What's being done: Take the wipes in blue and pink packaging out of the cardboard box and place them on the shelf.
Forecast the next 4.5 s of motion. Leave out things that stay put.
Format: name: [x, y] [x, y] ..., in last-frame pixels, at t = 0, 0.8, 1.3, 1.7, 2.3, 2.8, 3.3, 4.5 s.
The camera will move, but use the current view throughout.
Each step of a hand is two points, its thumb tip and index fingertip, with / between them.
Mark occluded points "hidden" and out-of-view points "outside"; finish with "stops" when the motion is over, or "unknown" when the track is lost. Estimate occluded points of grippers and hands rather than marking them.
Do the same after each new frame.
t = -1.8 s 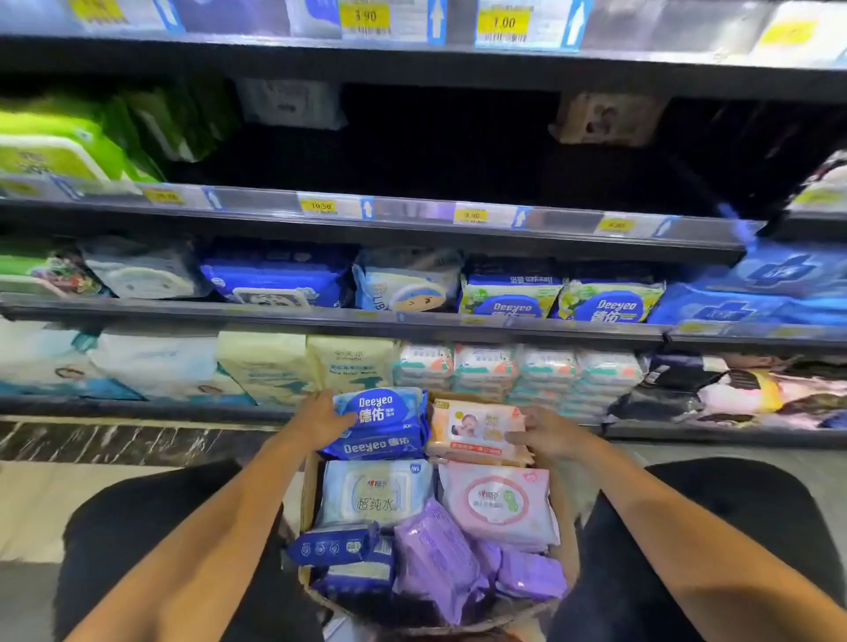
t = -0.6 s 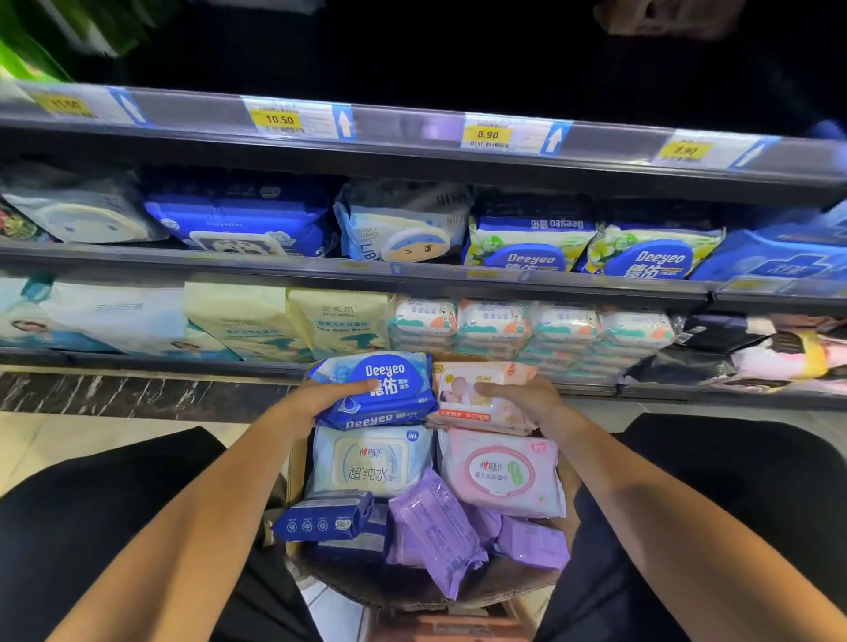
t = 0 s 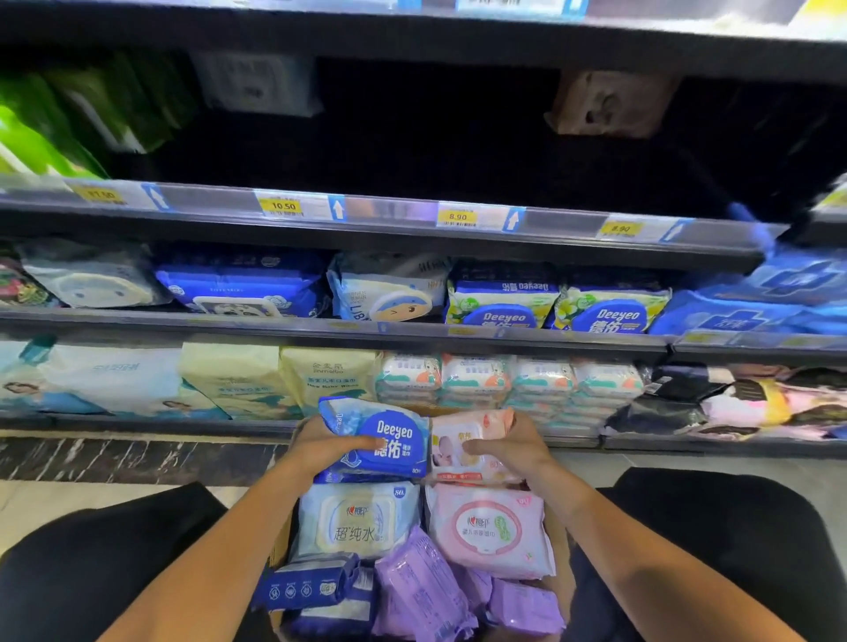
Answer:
blue Deeyeo wipes pack: [377, 437] [419, 291] [474, 179] [513, 149] [500, 172] [495, 172] [491, 171] [493, 152]
peach-pink baby wipes pack: [471, 446] [603, 314] [707, 255] [735, 246] [714, 189] [651, 178] [641, 182] [641, 164]
left hand: [383, 450]/[368, 431] [441, 317]/[403, 276] [511, 160]/[486, 166] [564, 111]/[537, 133] [520, 179]/[463, 163] [487, 184]/[438, 161] [474, 185]/[437, 160] [576, 207]/[539, 178]
right hand: [460, 451]/[484, 432] [657, 333]/[674, 285] [823, 256]/[833, 220] outside [828, 165]/[828, 149] [717, 154]/[754, 139] [697, 197]/[747, 176] [656, 178]/[632, 182]

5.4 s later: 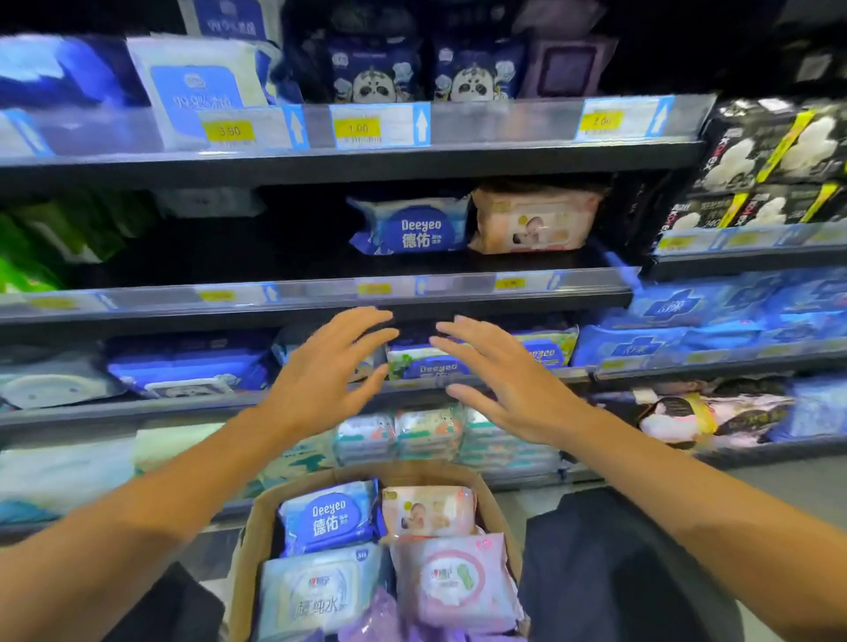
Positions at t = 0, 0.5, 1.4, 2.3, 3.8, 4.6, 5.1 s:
blue Deeyeo wipes pack: [330, 518] [326, 519] [332, 523] [336, 510] [348, 324] [412, 218] [417, 238]
peach-pink baby wipes pack: [427, 511] [421, 511] [425, 513] [414, 506] [534, 333] [596, 315] [602, 266]
left hand: [386, 362]/[392, 331] [327, 512]/[344, 478] [330, 519]/[276, 522] [348, 517]/[324, 503] [343, 343]/[326, 319] [418, 217]/[386, 215] [414, 255]/[359, 248]
right hand: [452, 383]/[438, 336] [428, 506]/[420, 467] [437, 520]/[453, 512] [394, 501]/[422, 501] [546, 348]/[557, 324] [618, 323]/[620, 306] [622, 269]/[622, 264]

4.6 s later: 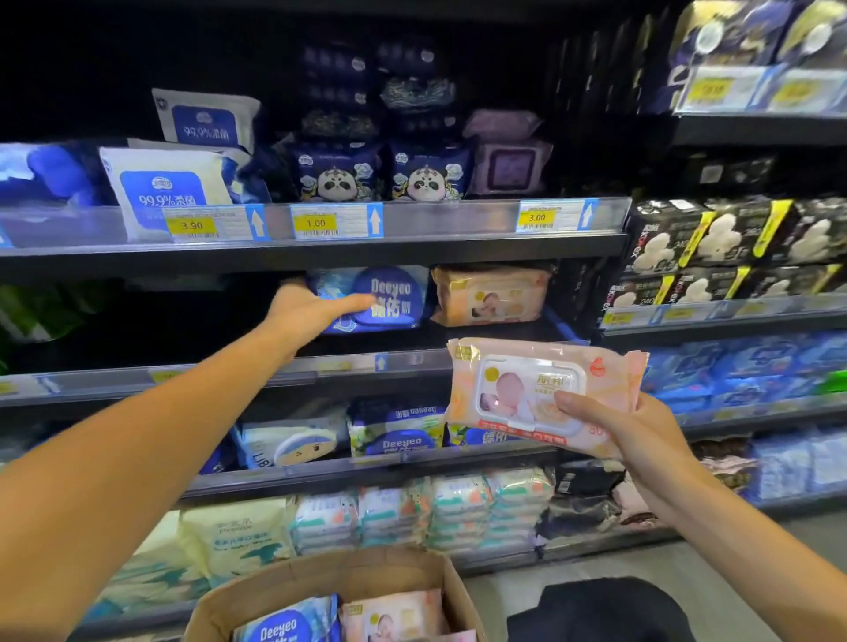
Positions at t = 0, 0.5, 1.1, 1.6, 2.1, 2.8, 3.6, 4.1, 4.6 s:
blue Deeyeo wipes pack: [372, 298] [379, 315] [376, 316] [373, 316] [372, 315] [371, 301] stops
peach-pink baby wipes pack: [545, 393] [549, 346] [501, 309] [494, 307] [501, 303] [495, 295] stops
left hand: [374, 300]/[345, 296] [373, 333]/[319, 327] [365, 329]/[318, 327] [362, 356]/[367, 318] [410, 368]/[407, 333] [410, 350]/[401, 319] [324, 521]/[338, 488] [275, 602]/[285, 575] [275, 630]/outside
right hand: [562, 404]/[566, 385] [562, 351]/[565, 344] [505, 314]/[542, 304] [513, 324]/[543, 279] [468, 347]/[478, 322] [475, 336]/[490, 321] [398, 526]/[376, 484] [399, 607]/[384, 554] [402, 636]/[422, 634]

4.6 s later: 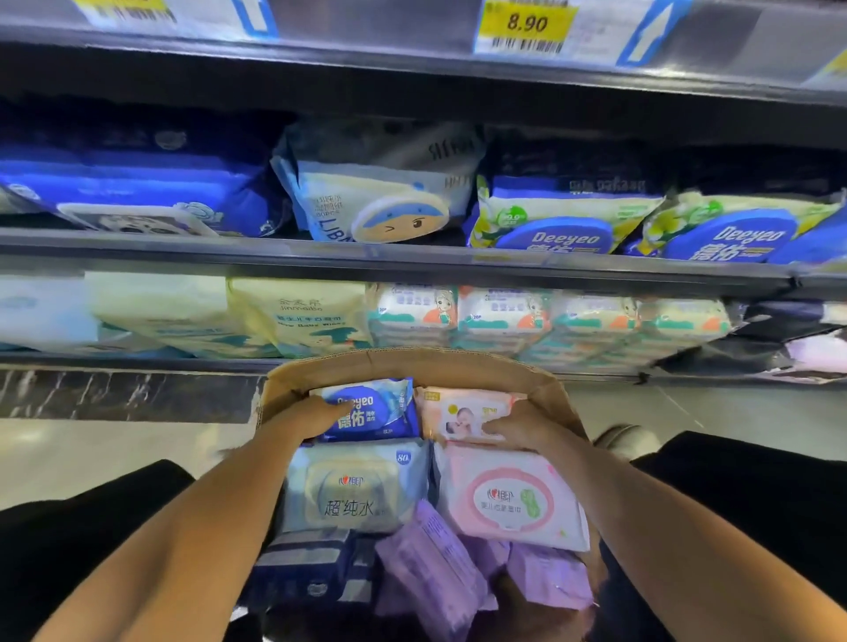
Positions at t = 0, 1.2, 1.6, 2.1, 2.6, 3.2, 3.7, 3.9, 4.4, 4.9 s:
blue Deeyeo wipes pack: [365, 409] [375, 406] [381, 404] [400, 399] [404, 366] [522, 193] outside outside outside outside
peach-pink baby wipes pack: [468, 414] [465, 407] [468, 406] [500, 398] [601, 362] outside outside outside outside outside
left hand: [353, 404]/[327, 420] [393, 390]/[327, 388] [401, 404]/[355, 398] [429, 421]/[378, 375] [411, 403]/[373, 348] [597, 315]/[458, 154] unknown
right hand: [485, 431]/[504, 430] [441, 397]/[492, 390] [446, 413]/[492, 393] [494, 420]/[523, 384] [639, 411]/[667, 365] outside unknown

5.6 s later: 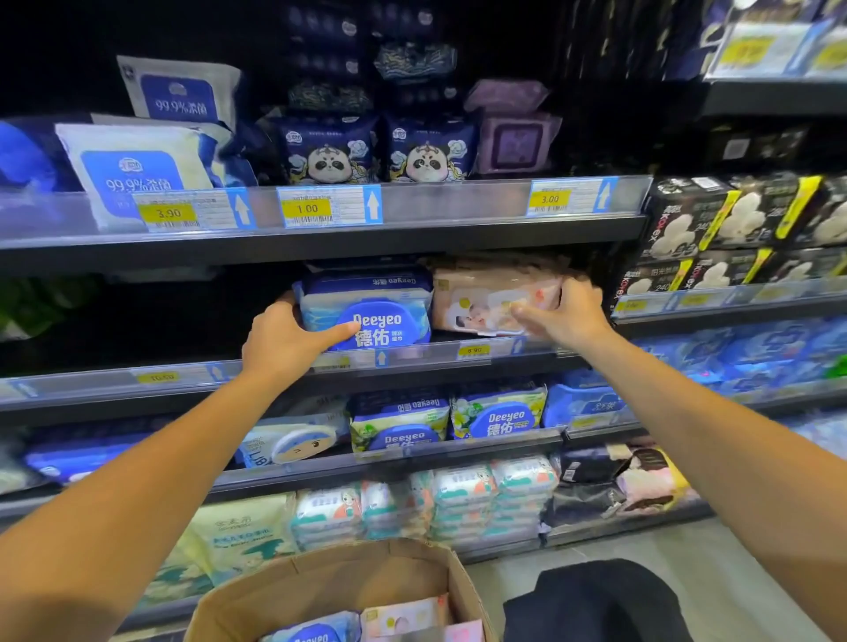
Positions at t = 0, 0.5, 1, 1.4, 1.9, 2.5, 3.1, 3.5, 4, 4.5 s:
blue Deeyeo wipes pack: [365, 314] [364, 318] [365, 309] [367, 300] stops
blue Deeyeo wipes pack: [314, 630] [314, 630] [314, 630] [314, 630] [314, 630] [314, 630] [311, 636] outside stops
peach-pink baby wipes pack: [405, 617] [405, 617] [405, 617] [405, 617] [405, 617] [405, 617] [392, 619] [401, 623] [412, 638] [405, 634]
left hand: [358, 324]/[313, 321] [367, 368]/[367, 328] [398, 367]/[386, 327] [405, 346]/[388, 316] [410, 346]/[384, 315] [319, 527]/[321, 487] [293, 630]/[282, 610] outside outside outside
right hand: [512, 310]/[542, 308] [483, 355]/[480, 325] [489, 342]/[488, 319] [496, 325]/[500, 317] [500, 327]/[505, 314] [405, 524]/[382, 479] [384, 588]/[403, 576] [382, 631]/[414, 628] outside [394, 632]/[422, 640]

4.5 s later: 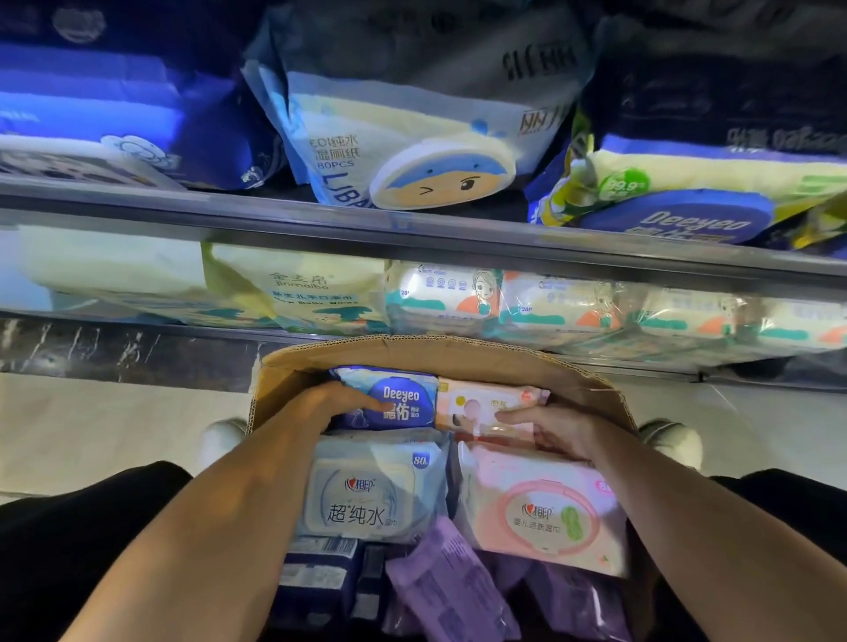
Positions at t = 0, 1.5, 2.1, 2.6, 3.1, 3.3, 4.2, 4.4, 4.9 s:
blue Deeyeo wipes pack: [388, 398] [404, 406] [486, 462] hidden hidden hidden hidden hidden hidden
peach-pink baby wipes pack: [490, 410] [537, 422] outside hidden hidden hidden hidden hidden hidden
left hand: [392, 412]/[367, 394] [425, 439]/[386, 395] [467, 510]/[414, 413] unknown
right hand: [492, 426]/[512, 426] [519, 452]/[542, 412] outside unknown

